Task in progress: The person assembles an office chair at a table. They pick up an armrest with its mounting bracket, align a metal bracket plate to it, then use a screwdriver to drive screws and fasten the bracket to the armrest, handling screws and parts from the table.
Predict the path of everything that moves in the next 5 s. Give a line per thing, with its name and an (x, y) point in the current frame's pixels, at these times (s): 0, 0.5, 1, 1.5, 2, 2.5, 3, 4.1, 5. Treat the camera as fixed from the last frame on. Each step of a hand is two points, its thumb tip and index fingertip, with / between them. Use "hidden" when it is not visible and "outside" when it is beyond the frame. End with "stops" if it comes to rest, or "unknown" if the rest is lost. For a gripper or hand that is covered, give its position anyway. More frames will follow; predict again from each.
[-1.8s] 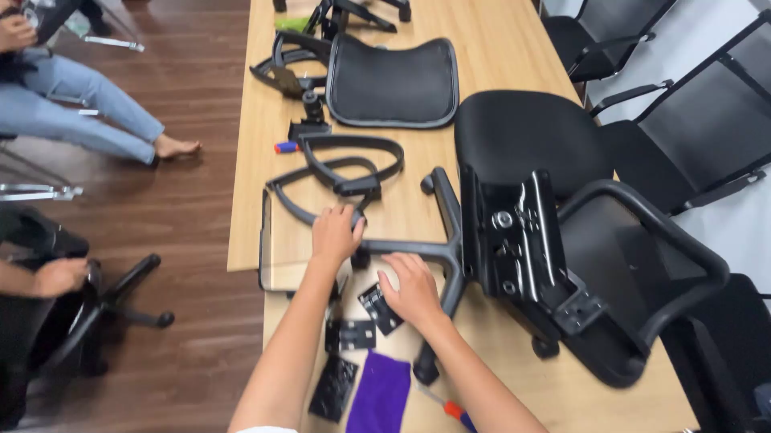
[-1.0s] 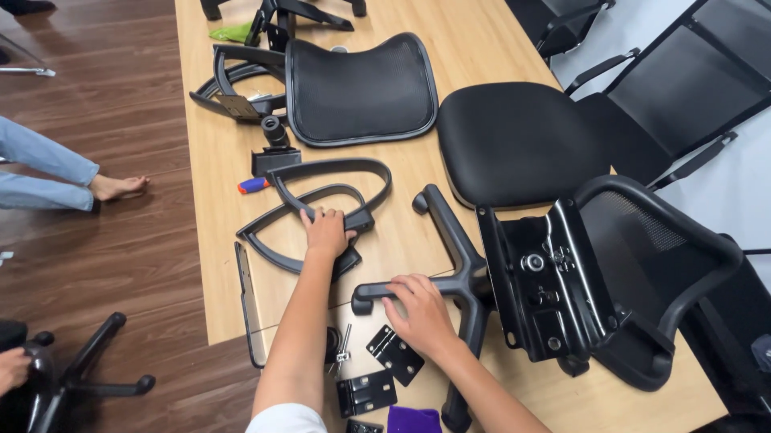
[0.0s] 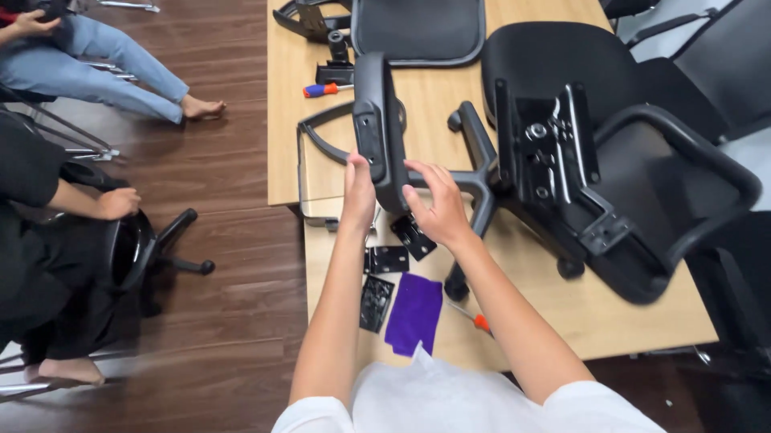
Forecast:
black loop armrest: (378, 130) (396, 212) (375, 207) (347, 195) (350, 180) (357, 181) (374, 186) (380, 201) (335, 192)
black metal bracket plate: (413, 236) (413, 236) (413, 236) (409, 218) (413, 214) (431, 197) (420, 212) (426, 176) (405, 171)
left hand: (351, 156)/(377, 142) (379, 254)/(402, 227) (382, 268)/(388, 228) (365, 252)/(371, 219) (365, 238)/(372, 212) (317, 219)/(369, 212) (351, 215)/(385, 212) (389, 206)/(394, 201) (384, 208)/(369, 187)
right hand: (406, 189)/(407, 163) (404, 275)/(409, 219) (428, 251)/(432, 214) (406, 232)/(429, 204) (418, 228)/(427, 214) (444, 196)/(435, 188) (425, 208)/(415, 199) (417, 200)/(406, 207) (401, 203)/(397, 211)

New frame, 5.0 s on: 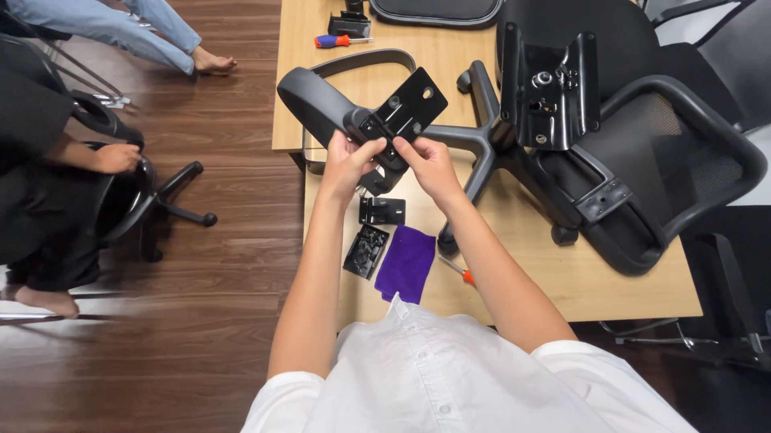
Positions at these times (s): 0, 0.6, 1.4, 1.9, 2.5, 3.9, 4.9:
black loop armrest: (335, 118) (284, 127) (293, 136) (298, 134) (294, 133) (290, 148) (279, 160)
black metal bracket plate: (406, 109) (343, 99) (372, 125) (375, 129) (366, 124) (358, 138) (352, 151)
left hand: (381, 141)/(369, 122) (324, 139)/(308, 123) (349, 163)/(329, 143) (350, 165)/(332, 145) (344, 160)/(326, 140) (334, 171)/(319, 153) (332, 185)/(312, 163)
right hand: (398, 142)/(394, 152) (377, 209)/(378, 206) (394, 225)/(391, 219) (392, 220)/(393, 217) (408, 192)/(403, 193) (389, 212)/(388, 212) (385, 239)/(387, 232)

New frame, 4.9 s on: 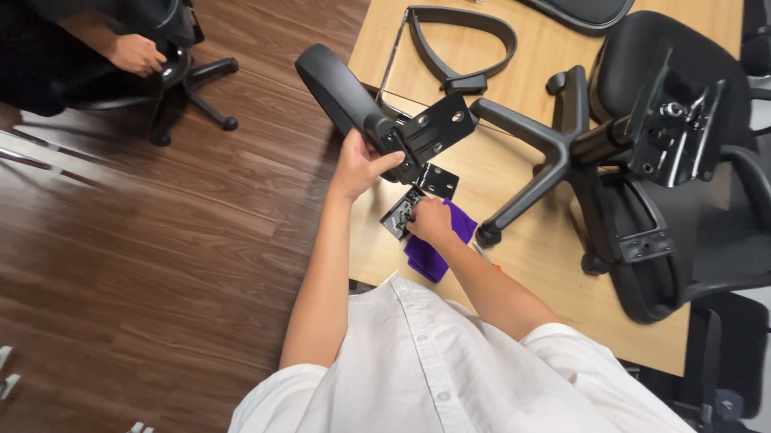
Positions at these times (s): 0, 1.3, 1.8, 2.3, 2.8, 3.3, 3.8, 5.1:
black loop armrest: (355, 111) (373, 107) (395, 107) (424, 106) (429, 109) (436, 105) stops
black metal bracket plate: (434, 130) (449, 130) (468, 118) (497, 94) (511, 97) (532, 98) (532, 96) (534, 102)
small black screw: hidden hidden hidden (510, 138) (490, 118) (478, 118) stops
left hand: (400, 157)/(386, 127) (413, 156)/(401, 121) (428, 142)/(416, 118) (462, 125)/(449, 109) (474, 131)/(465, 119) (481, 137)/(471, 121) (478, 137)/(470, 121) (479, 143)/(476, 124)
right hand: (411, 225)/(415, 219) (417, 230)/(419, 224) (457, 170)/(452, 166) (528, 136)/(521, 126) (489, 128)/(494, 111) (477, 126)/(487, 113) (473, 132)/(486, 115) (473, 132)/(488, 118)

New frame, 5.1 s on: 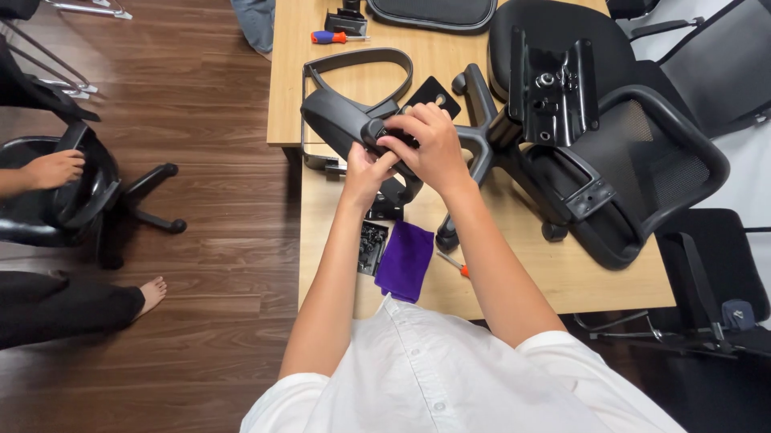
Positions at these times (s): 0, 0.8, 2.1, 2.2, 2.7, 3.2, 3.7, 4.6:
black loop armrest: (349, 124) (350, 128) (351, 127) (351, 128) (337, 127) (313, 130) (290, 138) (291, 143)
black metal bracket plate: (430, 99) (429, 97) (427, 99) (428, 99) (396, 100) (374, 102) (357, 111) (359, 117)
small black screw: (381, 130) (378, 133) (379, 133) (379, 132) (356, 126) (337, 127) (321, 137) (323, 142)
left hand: (397, 149)/(390, 133) (394, 148)/(386, 135) (392, 148)/(386, 135) (392, 148)/(386, 137) (371, 138)/(362, 129) (356, 140)/(342, 130) (339, 149)/(319, 138) (339, 155)/(323, 140)
right hand: (382, 142)/(389, 126) (387, 144)/(380, 129) (382, 143)/(384, 131) (380, 144)/(383, 128) (389, 144)/(394, 134) (400, 195)/(404, 193) (398, 235)/(398, 228) (378, 241)/(378, 232)

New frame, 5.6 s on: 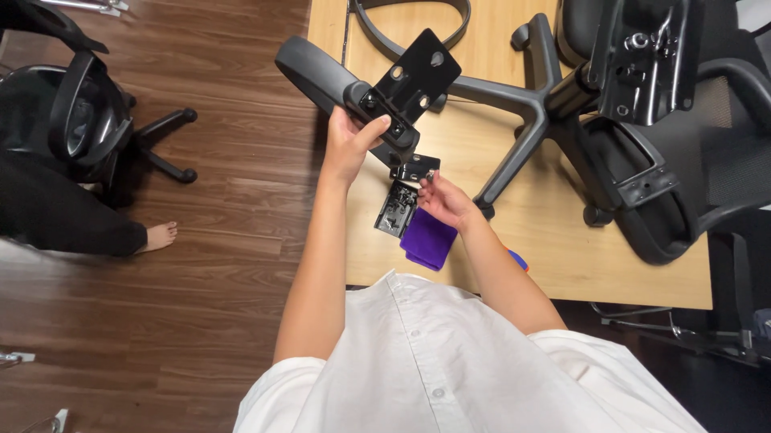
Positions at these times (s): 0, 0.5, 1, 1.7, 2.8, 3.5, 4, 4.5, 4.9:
black loop armrest: (341, 93) (338, 91) (340, 90) (346, 93) (351, 90) (356, 93) (356, 99) stops
black metal bracket plate: (416, 78) (412, 73) (413, 74) (422, 80) (426, 84) (433, 84) (427, 83) (430, 76) (434, 75)
small black screw: (370, 101) (365, 97) (367, 97) (374, 102) (381, 102) stops
small black screw: (429, 176) hidden hidden hidden hidden (424, 171) (436, 151) (423, 132) (415, 130)
left hand: (385, 119)/(370, 97) (382, 114)/(368, 96) (383, 115)/(369, 95) (390, 120)/(375, 97) (395, 120)/(380, 100) (400, 121)/(385, 102) (397, 122)/(383, 102) (399, 118)/(393, 105) (402, 117)/(393, 103)
right hand: (436, 171)/(430, 178) (412, 187)/(409, 186) (413, 194)/(413, 186) (405, 209)/(409, 193) (407, 206)/(410, 201) (432, 170)/(427, 166) (433, 161)/(436, 142) (426, 138)/(431, 124) (416, 133)/(426, 127)

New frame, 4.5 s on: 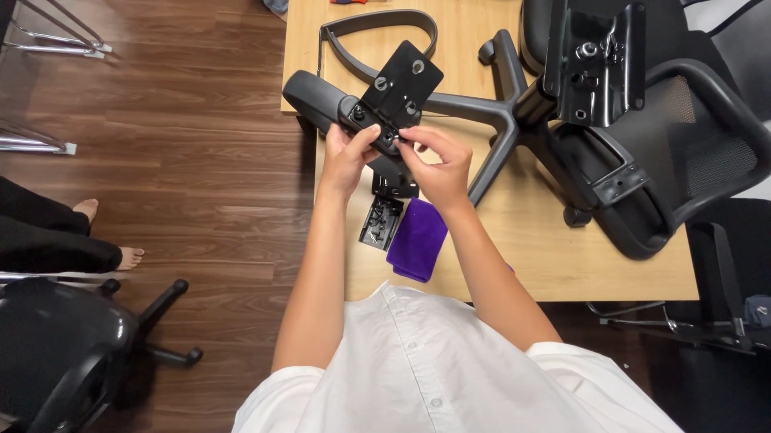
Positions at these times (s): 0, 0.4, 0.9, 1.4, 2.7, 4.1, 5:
right hand: (400, 144)/(403, 130) (389, 140)/(398, 134) (388, 142)/(393, 128) (393, 146)/(387, 127) (390, 149)/(397, 129) (396, 148)/(400, 127) (410, 147)/(414, 130)

